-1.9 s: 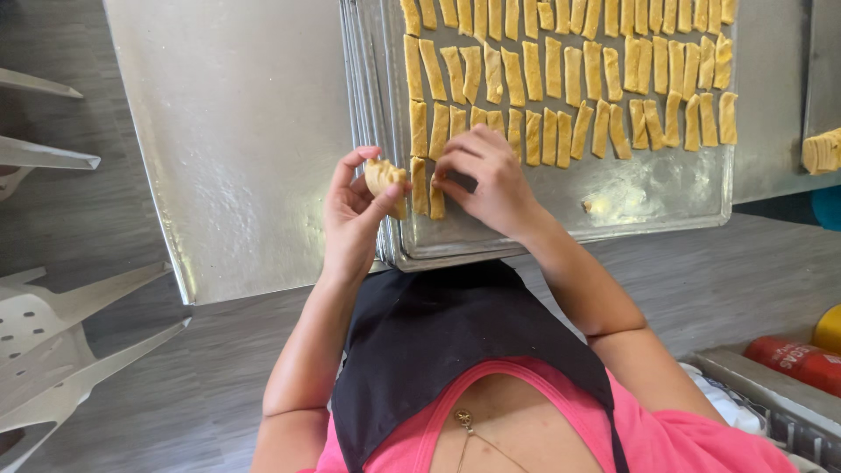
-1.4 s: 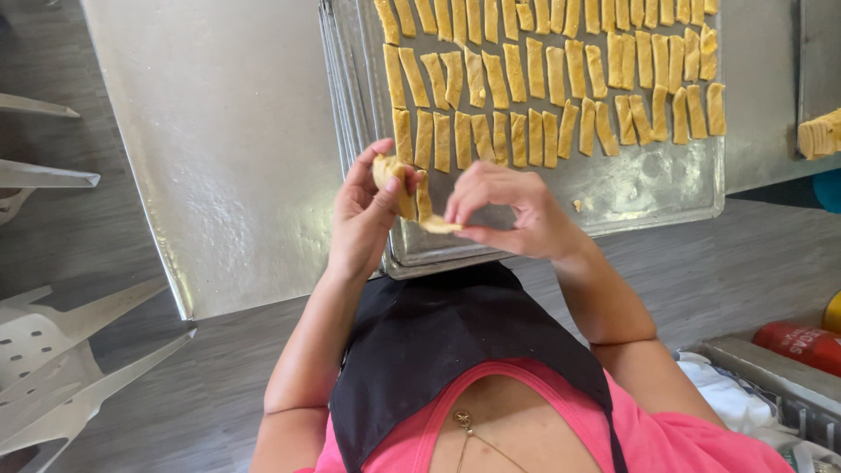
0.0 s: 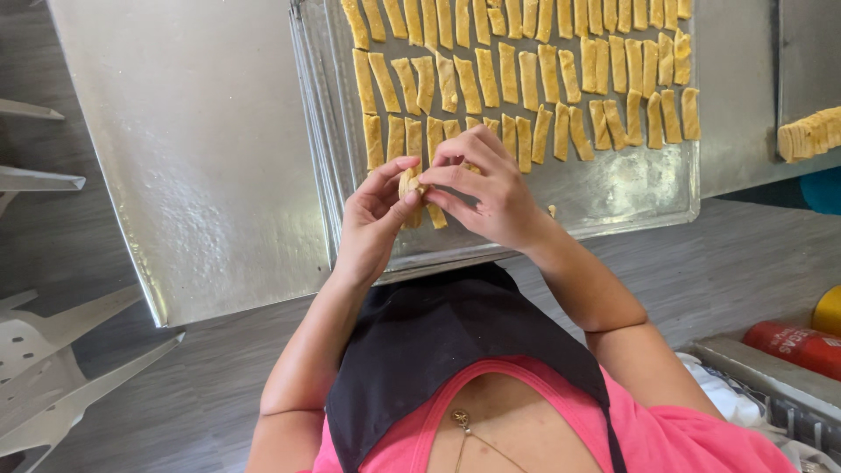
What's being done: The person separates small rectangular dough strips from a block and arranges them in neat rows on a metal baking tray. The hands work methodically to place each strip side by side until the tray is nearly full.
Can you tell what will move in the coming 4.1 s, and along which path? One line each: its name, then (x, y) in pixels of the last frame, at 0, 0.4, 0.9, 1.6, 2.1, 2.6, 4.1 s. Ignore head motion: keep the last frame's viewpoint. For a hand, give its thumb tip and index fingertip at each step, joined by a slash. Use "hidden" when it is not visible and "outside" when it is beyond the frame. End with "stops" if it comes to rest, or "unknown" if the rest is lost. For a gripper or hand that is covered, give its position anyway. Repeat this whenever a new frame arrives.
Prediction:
small stack of dough strips: (410, 188) (415, 188) (406, 183) (408, 182) (421, 181) (418, 227) (445, 220)
yellow dough strip: hidden hidden (440, 194) (301, 209) stops
yellow dough strip: hidden hidden hidden (454, 210) (323, 215) stops
left hand: (414, 196)/(412, 160) (418, 192)/(415, 163) (399, 181)/(407, 153) (397, 172)/(413, 143) (417, 191)/(414, 159) (426, 225)/(425, 194) (441, 223)/(435, 197)
right hand: (427, 197)/(429, 180) (435, 205)/(435, 194) (438, 189)/(439, 164) (452, 197)/(454, 187) (443, 196)/(445, 186) (434, 190)/(437, 179) (460, 213)/(462, 193)

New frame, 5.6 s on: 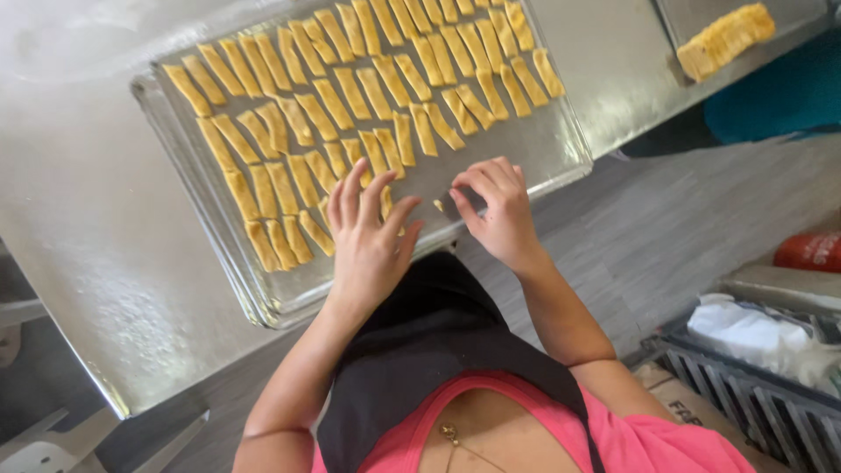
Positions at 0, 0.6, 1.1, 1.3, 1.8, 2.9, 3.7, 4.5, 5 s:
metal baking tray with dough strips: (371, 138) (371, 138) (371, 138) (389, 179) (355, 188) (316, 185) (318, 181) (359, 228) (387, 151)
empty metal baking tray: hidden hidden hidden hidden (477, 147) (472, 133) (482, 133) (485, 173) (494, 173)
left hand: (417, 227)/(414, 202) (498, 210)/(504, 183) (505, 200)/(508, 185) (511, 193)/(505, 189) (493, 213)/(488, 203) (498, 220)/(487, 208) (521, 220)/(513, 206) (547, 206)/(541, 202) (489, 186)/(469, 167)
right hand: (454, 195)/(457, 191) (511, 179)/(508, 170) (507, 195)/(494, 181) (505, 198)/(498, 188) (493, 195)/(504, 177) (480, 153)/(483, 139) (502, 150)/(499, 140) (620, 177)/(586, 159) (613, 213)/(586, 191)

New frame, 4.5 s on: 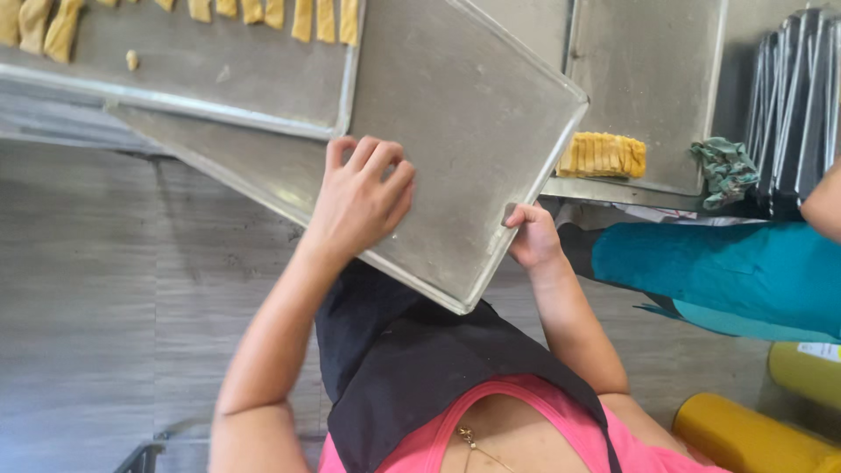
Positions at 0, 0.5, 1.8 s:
metal baking tray with dough strips: (151, 46) (293, 30) (293, 30)
empty metal baking tray: (401, 138) (399, 135) (353, 123)
left hand: (409, 185)/(404, 176) (382, 140)/(373, 109) (367, 218)/(366, 221)
right hand: (512, 219)/(497, 186) (481, 244)/(476, 212) (381, 194)/(373, 192)

